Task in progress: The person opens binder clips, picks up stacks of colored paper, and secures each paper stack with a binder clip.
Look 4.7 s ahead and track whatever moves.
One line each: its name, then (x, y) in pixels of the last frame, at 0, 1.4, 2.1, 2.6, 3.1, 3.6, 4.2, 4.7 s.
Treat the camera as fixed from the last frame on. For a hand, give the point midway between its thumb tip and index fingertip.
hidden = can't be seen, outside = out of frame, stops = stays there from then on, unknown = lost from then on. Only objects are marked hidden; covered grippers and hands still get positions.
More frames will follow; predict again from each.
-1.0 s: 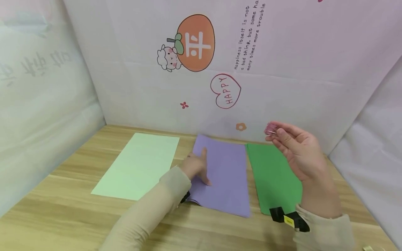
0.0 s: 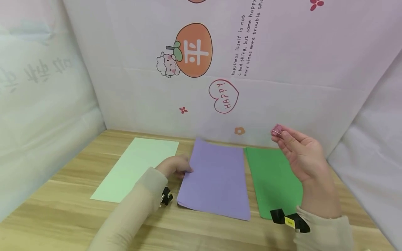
purple paper stack: (217, 176) (209, 157) (210, 136) (215, 133) (218, 133) (221, 135) (223, 137) (223, 137)
pink binder clip: (277, 130) (278, 130) (273, 130) (270, 135) (269, 137) (266, 140) stops
left hand: (195, 171) (190, 149) (185, 134) (186, 131) (187, 131) (192, 133) (195, 135) (197, 136)
right hand: (283, 132) (284, 130) (279, 130) (275, 132) (274, 136) (272, 138) stops

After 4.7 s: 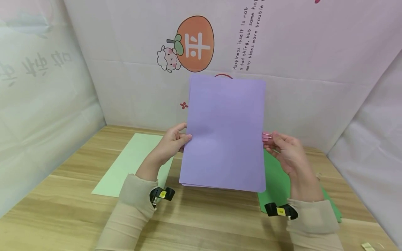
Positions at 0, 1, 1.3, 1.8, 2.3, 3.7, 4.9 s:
purple paper stack: (225, 133) (227, 134) (224, 136) (222, 143) (220, 151) (217, 166) (218, 175)
pink binder clip: (267, 137) (264, 138) (261, 139) (255, 146) (251, 151) (245, 164) (244, 172)
left hand: (198, 131) (199, 132) (198, 133) (197, 138) (196, 143) (198, 156) (197, 166)
right hand: (273, 134) (270, 136) (267, 138) (259, 144) (257, 150) (249, 165) (248, 173)

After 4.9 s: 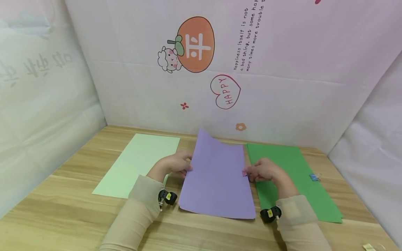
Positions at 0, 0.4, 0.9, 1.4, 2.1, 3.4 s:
left hand: (197, 166) (197, 167) (196, 165) (195, 164) (193, 163) (174, 155)
right hand: (249, 173) (249, 173) (250, 171) (253, 169) (255, 168) (289, 164)

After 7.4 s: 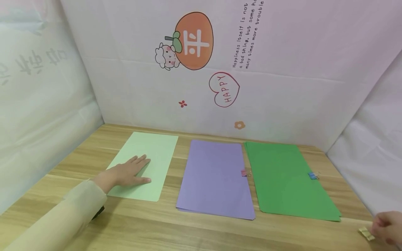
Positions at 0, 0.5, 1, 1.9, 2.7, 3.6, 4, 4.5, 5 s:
yellow binder clip: hidden hidden (342, 205) (318, 180) (294, 162) (267, 148) (259, 147) (260, 147) (264, 146)

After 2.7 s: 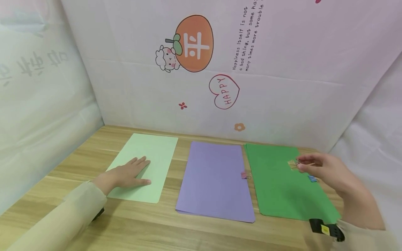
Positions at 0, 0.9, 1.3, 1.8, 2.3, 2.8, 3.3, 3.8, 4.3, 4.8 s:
yellow binder clip: (293, 165) (267, 151) (258, 149) (260, 149) (264, 148) stops
left hand: (154, 172) (155, 170) (150, 162) (139, 164) (139, 161) (138, 160) (138, 159) (136, 159) (136, 158) (131, 160)
right hand: (302, 162) (274, 149) (266, 148) (267, 148) (271, 148) (270, 147) (270, 146) (273, 146) stops

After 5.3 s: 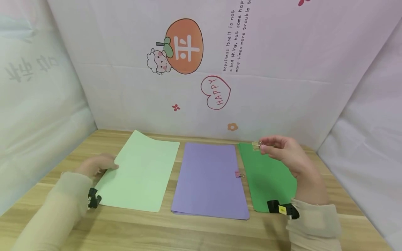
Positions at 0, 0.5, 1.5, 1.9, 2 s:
light green paper stack: (139, 172) (139, 166) (143, 142) (160, 133) (163, 132)
yellow binder clip: (256, 146) (259, 144) (258, 135) (253, 134) (252, 134)
left hand: (121, 165) (121, 158) (120, 140) (136, 134) (139, 133)
right hand: (264, 144) (266, 143) (265, 136) (261, 135) (260, 134)

